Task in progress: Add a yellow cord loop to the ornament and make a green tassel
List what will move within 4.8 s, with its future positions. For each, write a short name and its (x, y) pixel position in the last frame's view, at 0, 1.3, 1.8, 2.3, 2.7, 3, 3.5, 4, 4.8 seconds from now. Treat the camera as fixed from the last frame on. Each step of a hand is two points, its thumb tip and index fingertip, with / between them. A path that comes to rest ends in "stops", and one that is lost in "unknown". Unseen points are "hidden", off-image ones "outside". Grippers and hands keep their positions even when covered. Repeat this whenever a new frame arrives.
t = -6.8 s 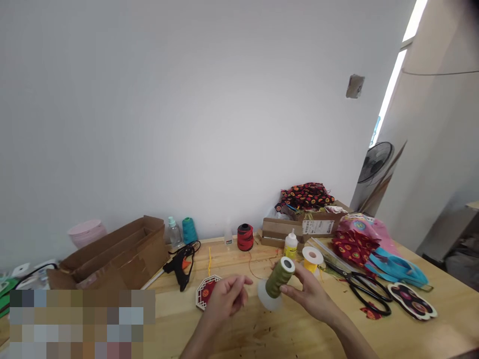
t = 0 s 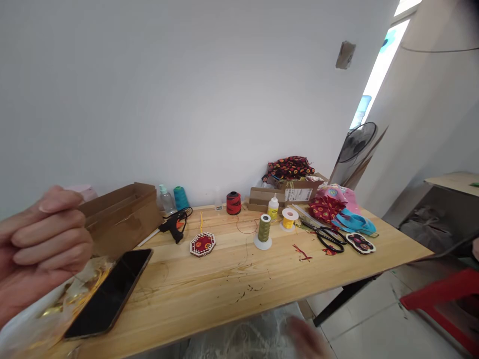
length of green thread: hidden hidden hidden (190, 143) (184, 200) (209, 196) (222, 208) (247, 239) (234, 222)

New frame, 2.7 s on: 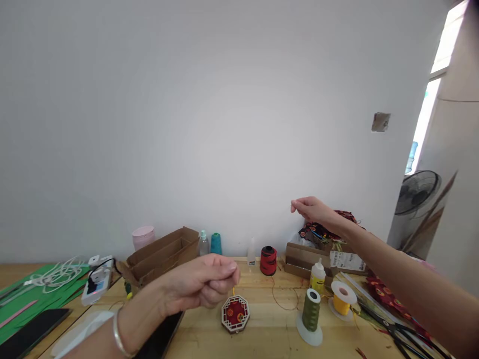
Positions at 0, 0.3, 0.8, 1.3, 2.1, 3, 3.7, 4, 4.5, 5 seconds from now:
length of green thread: (241, 269) (263, 265) (270, 277) (301, 329) (283, 298) (281, 311) (290, 327) (288, 310) (282, 313) (292, 332)
left hand: (235, 265)/(231, 281) (263, 262)/(266, 271) (270, 259)/(271, 260) (298, 291)/(301, 304) (267, 284)/(269, 288) (264, 281)/(268, 287) (274, 298)/(280, 308) (277, 296)/(284, 307) (273, 299)/(306, 340) (304, 330)/(316, 357)
right hand: (291, 199)/(296, 211) (263, 247)/(262, 269) outside unknown

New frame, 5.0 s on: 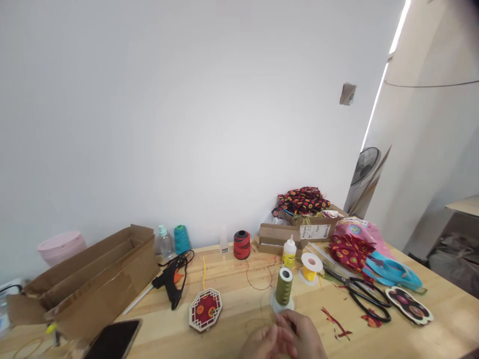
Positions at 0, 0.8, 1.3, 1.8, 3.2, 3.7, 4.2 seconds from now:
green thread spool: (284, 289) (284, 289) (284, 289) (299, 263) (343, 309) (317, 290) (302, 278)
length of green thread: (266, 317) (266, 282) (262, 307) (257, 339) (203, 288) hidden hidden
left hand: (277, 316)/(289, 337) (230, 278)/(238, 286) unknown
right hand: (275, 313)/(277, 332) (294, 273)/(293, 278) (278, 282)/(275, 249) (299, 272)/(287, 257) (360, 306)/(320, 293) unknown

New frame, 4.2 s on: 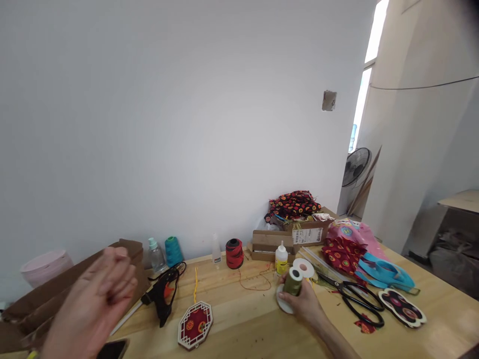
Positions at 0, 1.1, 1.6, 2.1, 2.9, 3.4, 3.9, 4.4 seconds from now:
length of green thread: hidden hidden (234, 330) (304, 345) (302, 339) (300, 349) (239, 333) (242, 327)
right hand: (280, 293)/(285, 282) (332, 274)/(328, 258) (270, 319)/(272, 338) unknown

